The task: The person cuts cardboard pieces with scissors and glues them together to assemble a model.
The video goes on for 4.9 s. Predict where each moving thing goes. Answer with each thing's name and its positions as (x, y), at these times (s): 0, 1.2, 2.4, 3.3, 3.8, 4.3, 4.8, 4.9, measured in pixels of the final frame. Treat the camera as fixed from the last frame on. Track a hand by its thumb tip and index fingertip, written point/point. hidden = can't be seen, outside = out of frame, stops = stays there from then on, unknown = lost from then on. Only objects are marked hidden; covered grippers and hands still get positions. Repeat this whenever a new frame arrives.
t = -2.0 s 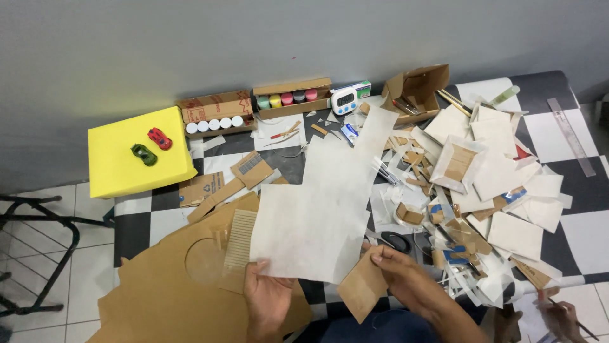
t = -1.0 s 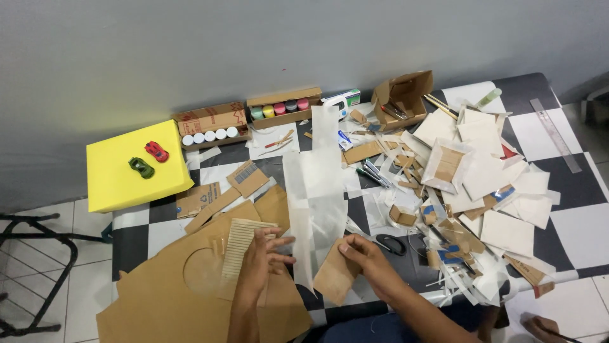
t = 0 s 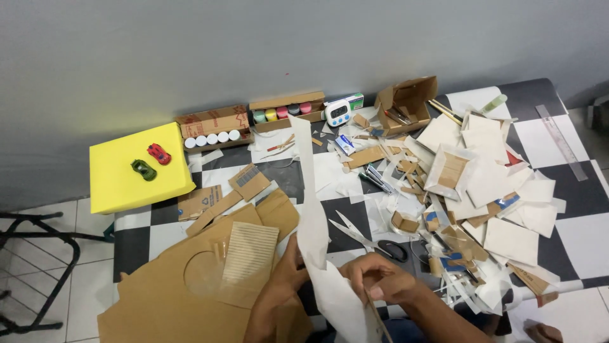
white translucent paper sheet: (319, 238) (263, 238) (293, 208) stops
small brown cardboard rectangle: (378, 319) (355, 284) (357, 244) (361, 238) (360, 241) (359, 243) stops
left hand: (320, 257)/(311, 229) (279, 257)/(274, 256) (330, 280)/(325, 265) (350, 265)/(346, 232) (351, 267)/(345, 231) (350, 269)/(343, 235) stops
right hand: (375, 295)/(364, 295) (356, 259)/(356, 268) (344, 228)/(340, 222) (387, 256)/(387, 242) (385, 260)/(383, 252) (383, 263)/(384, 248) (371, 259)/(374, 254) (372, 259)/(373, 254)

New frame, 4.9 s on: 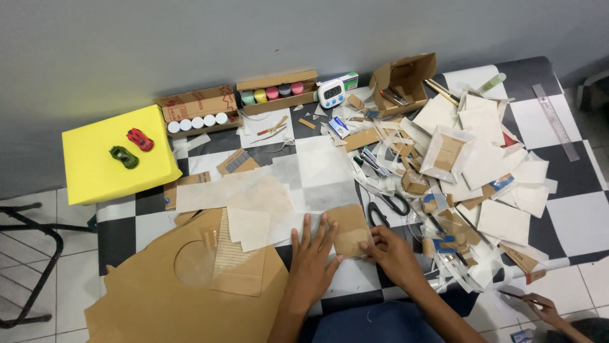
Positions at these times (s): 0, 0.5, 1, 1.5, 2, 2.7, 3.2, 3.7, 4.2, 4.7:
left hand: (341, 258)/(334, 223) (342, 258)/(335, 225) (343, 259)/(335, 229) (343, 257)/(337, 225) (324, 249)/(317, 249) (335, 237)/(334, 223) (334, 246)/(339, 238) (333, 250)/(336, 239) stops
right hand: (363, 245)/(364, 240) (363, 246)/(365, 238) (362, 246)/(364, 236) (365, 237)/(365, 235) (365, 230)/(366, 226) (365, 232)/(370, 228) (363, 222)/(362, 224) (360, 221)/(364, 225) (359, 222)/(362, 226) (359, 219)/(362, 221)

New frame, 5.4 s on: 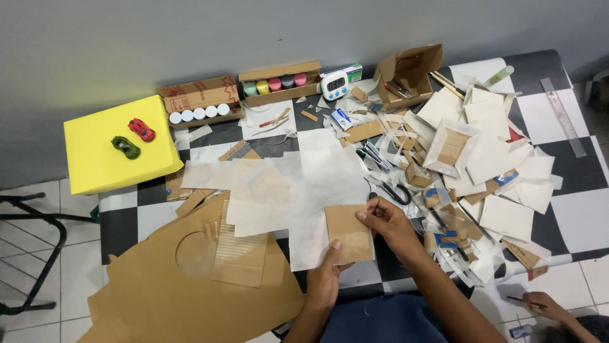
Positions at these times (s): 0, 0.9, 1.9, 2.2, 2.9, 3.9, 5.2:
white translucent paper sheet: (289, 191) (236, 202) (231, 218) (226, 226) stops
small brown cardboard rectangle: (348, 233) (357, 220) (340, 207) (325, 222) (302, 206) (316, 193) (318, 183)
black-handled scissors: (379, 187) (379, 187) (379, 187) (379, 187) (375, 188) (371, 209) (368, 234)
left hand: (337, 247)/(333, 232) (227, 246)/(220, 227) (295, 249)/(293, 238) (334, 231)/(338, 229) (307, 221)/(290, 205) (325, 207)/(314, 194) (333, 199)/(316, 183)
right hand: (361, 215)/(363, 215) (382, 228)/(388, 236) (367, 202)/(360, 185) (346, 232)/(351, 200) (376, 213)/(385, 195) (369, 244)/(369, 213) (368, 273)/(344, 224)

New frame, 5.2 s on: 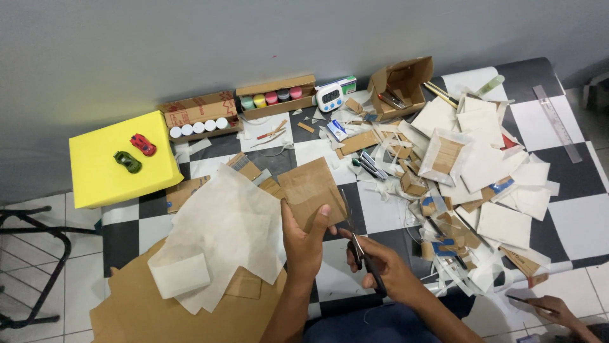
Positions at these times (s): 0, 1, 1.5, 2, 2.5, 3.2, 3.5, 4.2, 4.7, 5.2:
small brown cardboard rectangle: (312, 193) (315, 197) (319, 198) (329, 203) (331, 206) (337, 210) (336, 211) (318, 211) (335, 219) (342, 230)
black-handled scissors: (357, 246) (355, 242) (355, 239) (359, 237) (360, 235) (364, 229) (364, 229) (355, 236) (362, 223) (378, 205)
left hand: (326, 209)/(311, 193) (330, 214)/(314, 194) (332, 214)/(319, 197) (341, 220)/(330, 204) (344, 224)/(332, 202) (347, 227)/(336, 208) (348, 227)/(336, 209) (327, 227)/(319, 211) (344, 236)/(335, 217) (344, 246)/(338, 231)
right hand: (362, 283)/(341, 234) (350, 272)/(345, 266) (347, 270)/(342, 237) (349, 260)/(341, 240) (347, 258)/(346, 249) (348, 252)/(345, 241) (347, 255)/(346, 226) (352, 268)/(340, 227) (351, 253)/(346, 225) (357, 232)/(360, 200)

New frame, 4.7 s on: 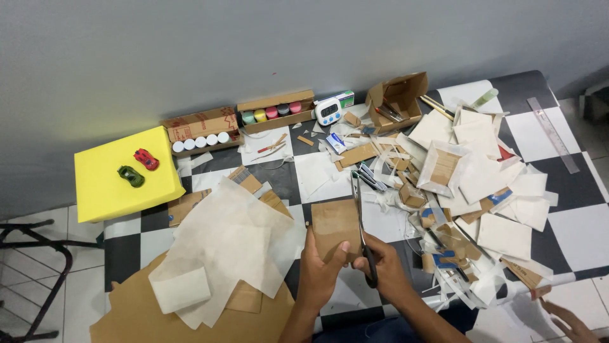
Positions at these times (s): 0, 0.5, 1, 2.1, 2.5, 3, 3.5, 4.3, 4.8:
small brown cardboard rectangle: (336, 230) (343, 241) (342, 227) (308, 212) (307, 212) (307, 214) (309, 216) (318, 218) (320, 220)
black-handled scissors: (363, 233) (378, 215) (396, 208) (356, 252) (355, 251) (354, 249) (353, 247) (357, 238) (366, 227)
left hand: (345, 246)/(336, 227) (346, 257)/(340, 241) (337, 254)/(332, 227) (332, 224)/(328, 215) (332, 224)/(328, 215) (332, 224)/(327, 216) (334, 226)/(331, 220) (341, 230)/(338, 225) (341, 235)/(338, 227)
right hand: (353, 263)/(347, 236) (358, 242)/(361, 210) (369, 229)/(373, 207) (350, 286)/(337, 244) (349, 283)/(336, 244) (344, 276)/(338, 248) (342, 272)/(338, 241) (343, 264)/(342, 243) (360, 257)/(351, 228)

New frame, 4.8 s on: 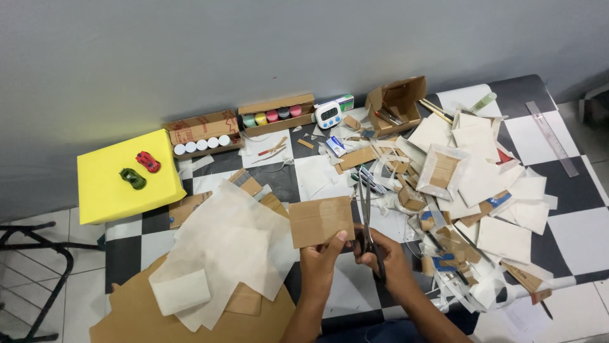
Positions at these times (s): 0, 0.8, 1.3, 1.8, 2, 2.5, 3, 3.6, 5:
small brown cardboard rectangle: (322, 222) (322, 224) (331, 230) (341, 222) (344, 221) (335, 226) (341, 223) (321, 227) (330, 232)
black-handled scissors: (367, 229) (362, 240) (368, 233) (385, 216) (384, 218) (395, 211) (385, 217) (380, 229) (376, 239)
left hand: (342, 236)/(339, 229) (344, 240)/(340, 235) (350, 249)/(347, 240) (335, 247)/(338, 242) (333, 243)/(332, 249) (320, 242)/(318, 234) (328, 233)/(327, 223) (310, 223)/(297, 202) (340, 235)/(342, 234)
right hand: (361, 259)/(352, 229) (350, 270)/(344, 249) (353, 255)/(355, 232) (359, 241)/(363, 216) (358, 243)/(364, 219) (365, 235)/(370, 210) (364, 239)/(365, 221) (367, 248)/(387, 234) (382, 229)/(375, 208)

